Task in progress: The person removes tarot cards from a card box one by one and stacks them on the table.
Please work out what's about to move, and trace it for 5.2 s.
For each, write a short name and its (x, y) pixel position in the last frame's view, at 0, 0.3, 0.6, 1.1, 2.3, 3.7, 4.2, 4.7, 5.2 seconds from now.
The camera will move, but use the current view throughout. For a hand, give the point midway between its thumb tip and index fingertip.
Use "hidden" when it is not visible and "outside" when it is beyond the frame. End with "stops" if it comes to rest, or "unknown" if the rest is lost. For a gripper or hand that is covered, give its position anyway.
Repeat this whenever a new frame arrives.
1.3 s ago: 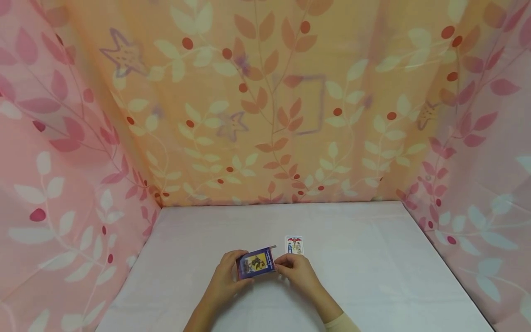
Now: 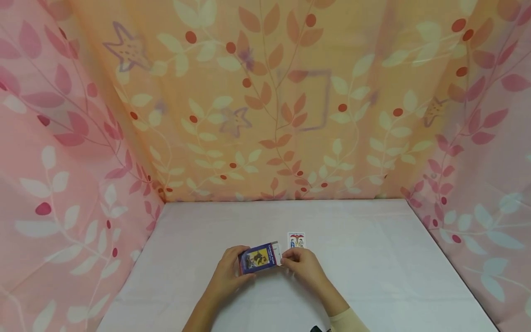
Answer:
white tarot card with red-robed figure: (277, 255) (278, 253) (279, 252) (280, 251) (282, 247) (292, 240) (297, 238) stops
right hand: (281, 262) (282, 259) (284, 256) (287, 253) (296, 245) (309, 233) (312, 228) stops

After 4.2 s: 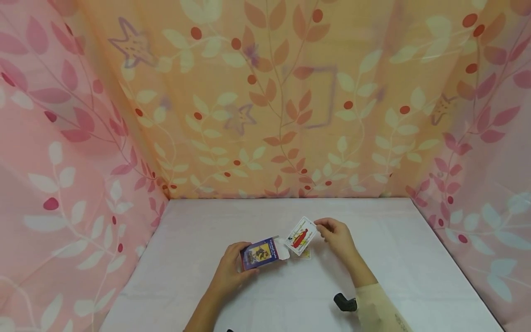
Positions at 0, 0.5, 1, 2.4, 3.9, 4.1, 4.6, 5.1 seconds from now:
right hand: (316, 226) (317, 222) (314, 222) (305, 227) (305, 229) (305, 228) (308, 228) (301, 235)

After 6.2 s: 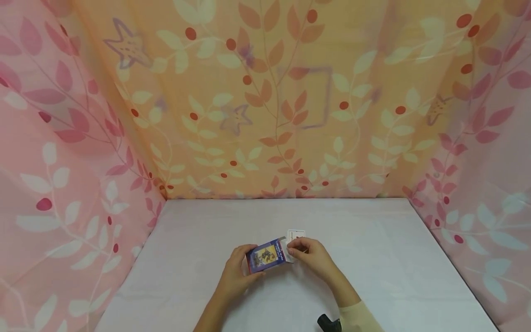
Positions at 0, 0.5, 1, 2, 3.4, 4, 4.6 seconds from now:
right hand: (287, 251) (282, 257) (281, 259) (280, 260) (291, 247) (296, 243) (302, 240)

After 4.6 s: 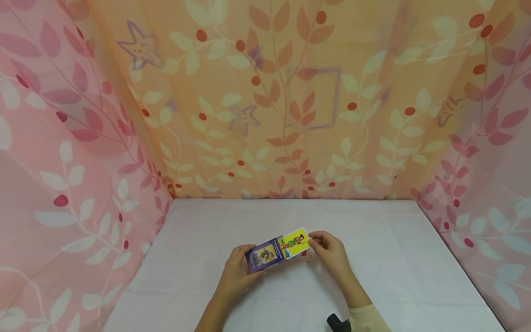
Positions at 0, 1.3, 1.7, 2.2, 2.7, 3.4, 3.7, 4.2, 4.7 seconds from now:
yellow tarot card with green-clad figure: (294, 243) (299, 240) (300, 237) (304, 234) (304, 234) (304, 237) (303, 238) stops
right hand: (308, 240) (315, 235) (316, 227) (316, 221) (315, 219) (312, 221) (310, 224) (308, 226) (307, 227)

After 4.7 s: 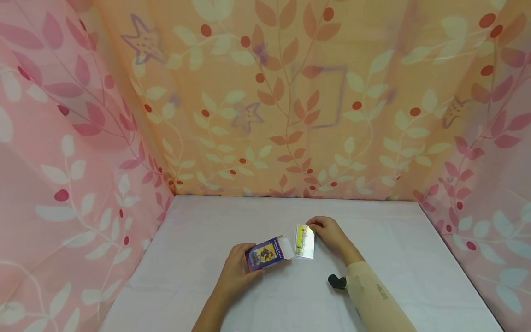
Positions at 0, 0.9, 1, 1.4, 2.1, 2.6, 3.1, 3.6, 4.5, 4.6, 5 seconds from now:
right hand: (308, 226) (308, 228) (308, 228) (307, 229) (306, 231) (308, 229) (307, 234) (295, 249) (287, 258) stops

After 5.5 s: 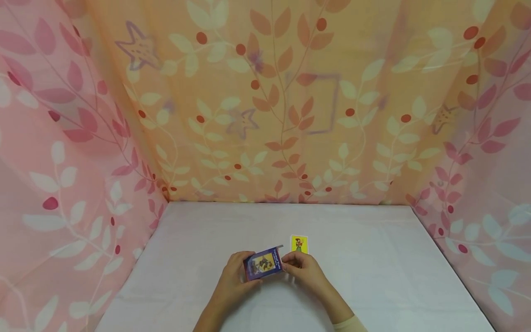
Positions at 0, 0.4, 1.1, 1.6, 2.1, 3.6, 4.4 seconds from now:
multicolored tarot card with blue sky: hidden hidden (281, 257) (282, 257) (283, 254) (288, 249) (292, 245)
right hand: (281, 266) (281, 268) (283, 266) (286, 266) (290, 259) (302, 250) (310, 238)

